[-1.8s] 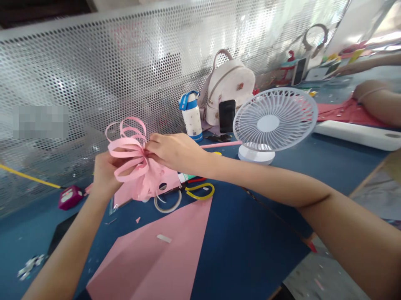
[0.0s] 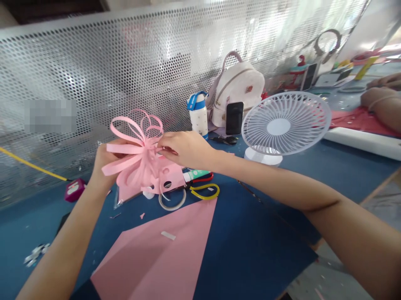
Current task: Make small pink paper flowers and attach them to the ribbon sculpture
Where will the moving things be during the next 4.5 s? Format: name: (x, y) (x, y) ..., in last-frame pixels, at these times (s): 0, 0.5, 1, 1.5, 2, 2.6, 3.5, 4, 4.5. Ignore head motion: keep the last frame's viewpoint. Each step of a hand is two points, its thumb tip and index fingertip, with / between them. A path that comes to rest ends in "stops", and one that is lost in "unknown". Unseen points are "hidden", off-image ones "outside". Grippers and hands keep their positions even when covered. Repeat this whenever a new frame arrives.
pink looped ribbon sculpture on a stem: (140, 153) (143, 155) (145, 155) (145, 153) (145, 155) (149, 156) (143, 152) (135, 146) (97, 144)
left hand: (143, 153)/(143, 146) (148, 154)/(149, 148) (149, 154)/(151, 151) (148, 156)/(146, 149) (149, 157)/(148, 152) (153, 159)/(150, 155) (150, 156)/(148, 150) (142, 149)/(137, 146) (92, 138)/(92, 140)
right hand: (160, 150)/(160, 151) (158, 151)/(157, 152) (159, 149)/(157, 152) (160, 144)/(159, 143) (161, 153)/(160, 149) (160, 152)/(166, 156) (159, 154)/(157, 145) (158, 144)/(151, 147) (155, 211)/(149, 212)

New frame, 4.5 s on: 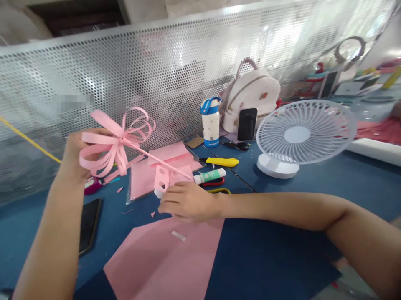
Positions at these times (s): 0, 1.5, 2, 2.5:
pink looped ribbon sculpture on a stem: (119, 142) (85, 147) (110, 149) (107, 144)
right hand: (168, 209)/(161, 210) (122, 134)/(116, 132) (121, 150)/(128, 149) (120, 147)/(123, 142)

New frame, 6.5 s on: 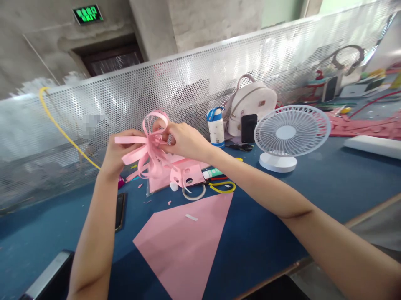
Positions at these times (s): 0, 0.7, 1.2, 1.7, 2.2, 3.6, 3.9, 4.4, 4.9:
pink looped ribbon sculpture on a stem: (148, 145) (147, 145) (145, 143) (139, 137) (163, 137) (168, 158) (168, 158) (168, 159) (169, 161)
small pink paper flower: hidden hidden hidden (172, 130) hidden (195, 183) (195, 184) (200, 187) (199, 187)
left hand: (149, 143)/(147, 141) (150, 143)/(148, 143) (148, 142)/(144, 141) (133, 136)/(127, 137) (122, 130)/(128, 129) (159, 156)/(158, 153) stops
right hand: (160, 145)/(156, 132) (161, 146)/(152, 134) (163, 142)/(154, 129) (183, 132)/(179, 131) (192, 159)/(192, 158) (184, 163)/(171, 156) (179, 161)/(170, 155) (170, 159)/(166, 154) (173, 161)/(169, 157)

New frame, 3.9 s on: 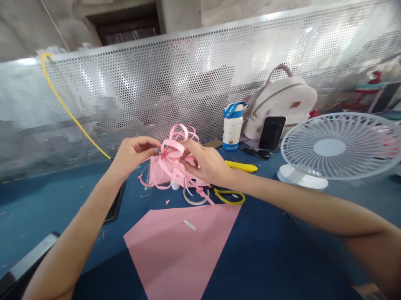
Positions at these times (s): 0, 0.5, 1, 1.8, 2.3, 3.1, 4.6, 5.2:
pink looped ribbon sculpture on a stem: (172, 156) (172, 157) (173, 160) (172, 164) (172, 164) (151, 170) (145, 168) (145, 168)
small pink paper flower: (200, 191) (205, 195) (204, 194) (198, 194) (195, 191) hidden (197, 212) (198, 215)
left hand: (163, 151)/(162, 147) (166, 153)/(164, 150) (165, 153)/(163, 149) (161, 151)/(161, 148) (160, 151)/(160, 148) (144, 162)/(140, 160) (182, 204)/(176, 216) (174, 202)/(181, 207)
right hand: (184, 160)/(176, 152) (174, 156)/(171, 150) (178, 158)/(174, 154) (182, 164)/(179, 163) (188, 166)/(181, 164) (182, 197)/(180, 185) (196, 215)/(196, 215) (208, 194)/(205, 197)

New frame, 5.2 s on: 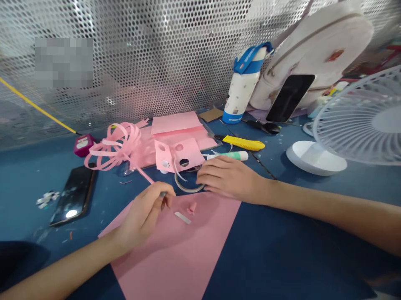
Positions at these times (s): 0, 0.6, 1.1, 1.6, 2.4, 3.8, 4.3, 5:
small pink paper flower: (192, 208) (192, 208) (192, 208) (192, 208) (192, 208) (192, 208) (191, 223) (187, 202)
thin white tape roll: (190, 181) (184, 173) (178, 180) (184, 173) (183, 186) (181, 176) stops
pink paper scrap with round holes: (179, 155) (176, 148) stops
left hand: (161, 194)/(170, 201) (166, 192)/(180, 176) (163, 195)/(174, 169) (173, 202)/(184, 195) (175, 201)/(170, 214) (178, 203)/(185, 205) (189, 212)/(199, 220) (181, 203)/(187, 201)
right hand: (204, 181)/(200, 183) (195, 172)/(186, 175) (182, 190)/(163, 174) (187, 184)/(177, 181) (187, 198)/(179, 206) (184, 201)/(191, 202) (190, 184)/(194, 185) (188, 191)/(193, 190)

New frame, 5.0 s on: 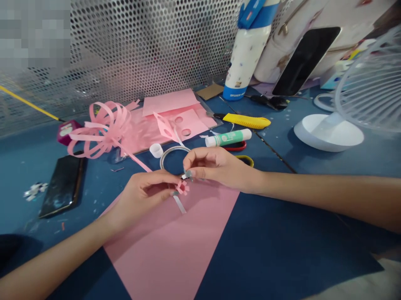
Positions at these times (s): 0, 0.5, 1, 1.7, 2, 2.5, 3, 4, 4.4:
right hand: (183, 176)/(189, 174) (183, 177)/(187, 177) (183, 176)/(187, 177) (183, 182)/(187, 179) (183, 182)/(188, 178) (183, 180)/(186, 176) (184, 179)/(186, 181) (184, 182)/(186, 183) (184, 182)/(185, 184)

